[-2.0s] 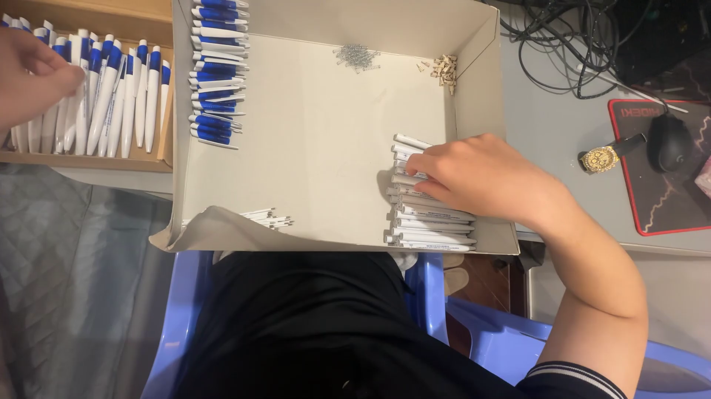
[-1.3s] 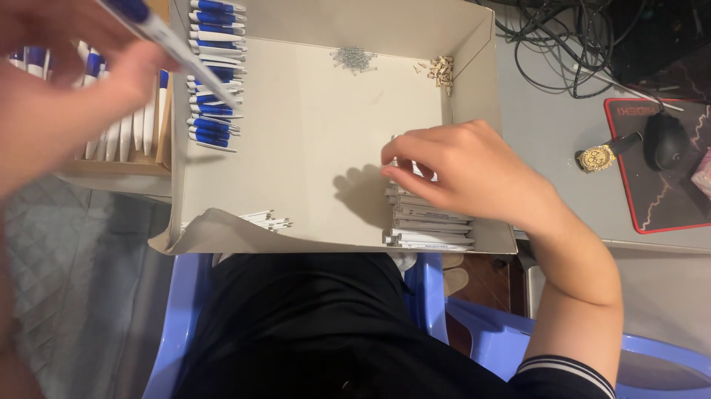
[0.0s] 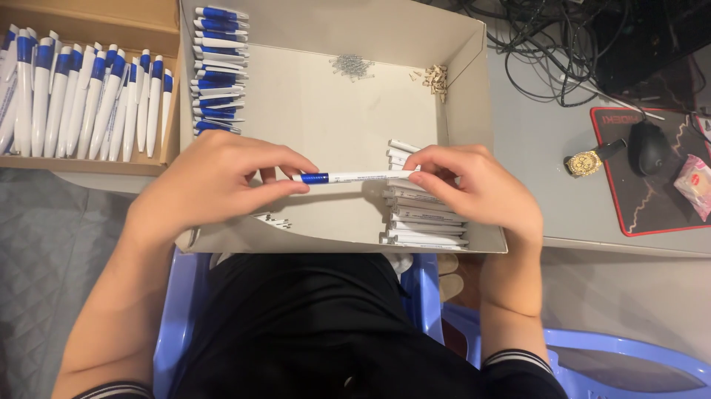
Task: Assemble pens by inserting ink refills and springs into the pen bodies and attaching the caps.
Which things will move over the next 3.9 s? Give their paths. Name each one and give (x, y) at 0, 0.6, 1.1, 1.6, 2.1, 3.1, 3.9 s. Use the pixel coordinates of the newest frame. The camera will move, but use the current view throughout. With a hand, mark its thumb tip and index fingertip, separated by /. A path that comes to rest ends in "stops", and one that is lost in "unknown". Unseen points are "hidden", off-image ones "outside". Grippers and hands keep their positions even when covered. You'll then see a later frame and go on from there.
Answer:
blue pen cap with white clip: (313, 178) (324, 177) (323, 178) (322, 177) (324, 173) (323, 167) (320, 167)
left hand: (302, 188)/(315, 177) (315, 193)/(328, 170) (314, 186)/(326, 177) (314, 180)/(325, 184) (316, 176)/(323, 190) (314, 175)/(320, 169) (309, 161)/(329, 166)
right hand: (413, 176)/(409, 178) (424, 159)/(444, 192) (421, 163)/(441, 192) (421, 157)/(438, 186) (421, 160)/(430, 186) (421, 163)/(426, 187) (414, 172)/(416, 181)

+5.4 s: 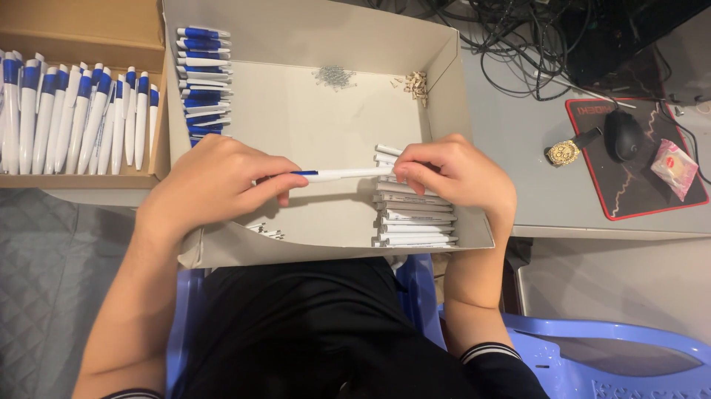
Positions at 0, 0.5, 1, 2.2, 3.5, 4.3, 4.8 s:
left hand: (300, 179)/(287, 201) (295, 167)/(280, 204) (304, 183)/(309, 171) (296, 168)/(296, 185) (300, 177)/(305, 176) (292, 170)/(297, 189) (301, 182)/(314, 161)
right hand: (400, 167)/(403, 184) (396, 173)/(402, 175) (397, 162)/(403, 172) (395, 166)/(404, 173) (400, 160)/(403, 176) (404, 167)/(401, 164) (404, 159)/(404, 171)

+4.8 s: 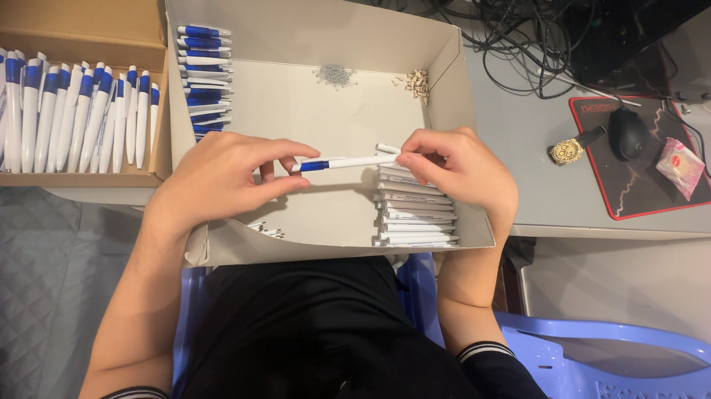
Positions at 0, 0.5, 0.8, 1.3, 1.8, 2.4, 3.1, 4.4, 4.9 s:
blue pen cap with white clip: (312, 166) (314, 167) (314, 166) (314, 163) (315, 168) (317, 169) (306, 148) hidden hidden
left hand: (303, 180)/(315, 159) (294, 174)/(309, 170) (293, 171)/(307, 172) (300, 172)/(313, 162) (297, 180)/(310, 161) (294, 170)/(300, 183) (288, 152)/(305, 148) unknown
right hand: (406, 157)/(406, 169) (405, 154)/(406, 175) (404, 160)/(399, 164) (404, 160)/(394, 161) (404, 155)/(402, 176) (404, 169)/(398, 161) (409, 156)/(397, 159) (407, 155)/(402, 176) (407, 155)/(404, 178)

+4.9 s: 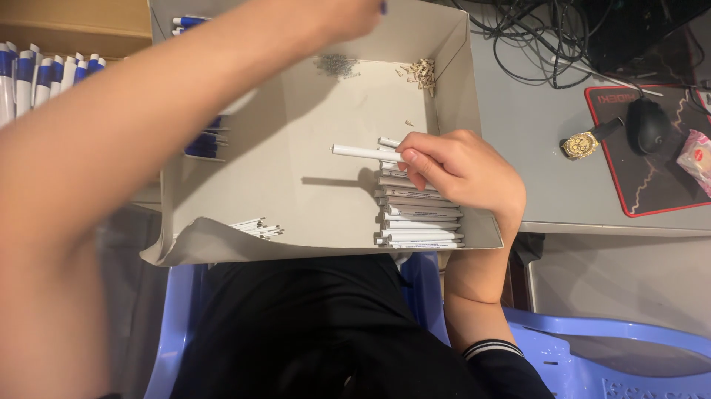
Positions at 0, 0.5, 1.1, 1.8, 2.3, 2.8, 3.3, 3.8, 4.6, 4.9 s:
white pen barrel: (369, 153) (371, 152) (371, 152) (371, 152) (371, 153) (372, 151) (370, 157) (386, 171) hidden hidden
blue pen cap with white clip: hidden (246, 26) (213, 56) hidden hidden (194, 76) stops
right hand: (410, 147)/(407, 172) (411, 149)/(415, 175) (410, 152)/(417, 178) (410, 152)/(419, 181) (410, 154)/(419, 181) (410, 152)/(416, 177) (408, 158)/(402, 174) (369, 185)/(359, 166) (361, 170)/(369, 171) (356, 168)/(373, 174)

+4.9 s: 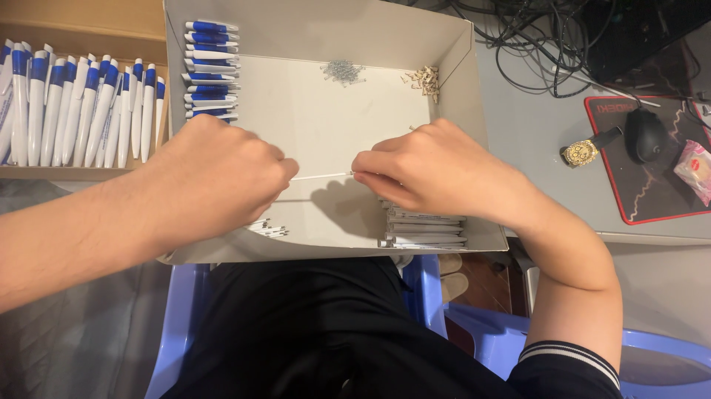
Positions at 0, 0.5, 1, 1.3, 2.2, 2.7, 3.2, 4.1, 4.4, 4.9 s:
thin white ink refill: (320, 176) (332, 173) (261, 200) (249, 217) (249, 226) (252, 225) (252, 225) hidden hidden hidden
small metal spring: (350, 173) (350, 169) (354, 71) (353, 62) hidden hidden hidden hidden hidden hidden
small beige clicker piece: (412, 127) (412, 127) (412, 127) (410, 128) (405, 130) (414, 77) hidden hidden hidden hidden
left hand: (250, 173)/(245, 189) (310, 175)/(286, 179) (225, 185)/(226, 199) (207, 192)/(219, 208) (204, 205)/(207, 222) (226, 212)/(220, 223) (234, 221)/(227, 221) (128, 89)/(109, 76) (138, 91)/(122, 70) (143, 90)/(130, 75)
right hand: (364, 170)/(381, 177) (366, 168)/(380, 173) (363, 73)/(381, 81) (372, 56)/(380, 64) (406, 128)/(420, 119) (440, 73)/(441, 82) (399, 154)/(392, 155) (400, 226)/(399, 223) (411, 208)/(399, 217) (410, 208)/(404, 220)

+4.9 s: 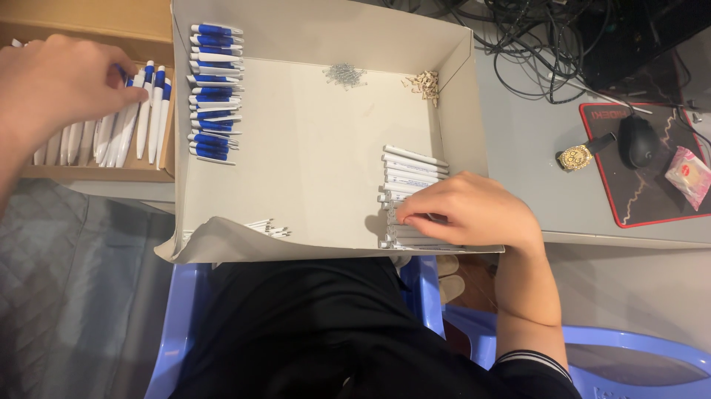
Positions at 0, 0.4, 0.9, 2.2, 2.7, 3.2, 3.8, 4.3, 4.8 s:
white pen with blue cap: (107, 124) (117, 69) (162, 48) (354, 179) (360, 177) (358, 186) (358, 190) stops
left hand: (144, 92)/(130, 76) (130, 70)/(127, 64) (155, 61)/(115, 32) (309, 196)/(316, 175) (307, 184)/(320, 170) (311, 201)/(322, 182) (310, 202)/(321, 189) (310, 203)/(320, 193) (309, 203)/(320, 197)
right hand: (412, 213)/(406, 225) (415, 207)/(404, 217) (409, 203)/(403, 206) (415, 180)/(417, 191) (413, 188)/(420, 195) (421, 177)/(440, 210) (423, 183)/(438, 208) (421, 185)/(435, 210) (419, 190)/(440, 211)

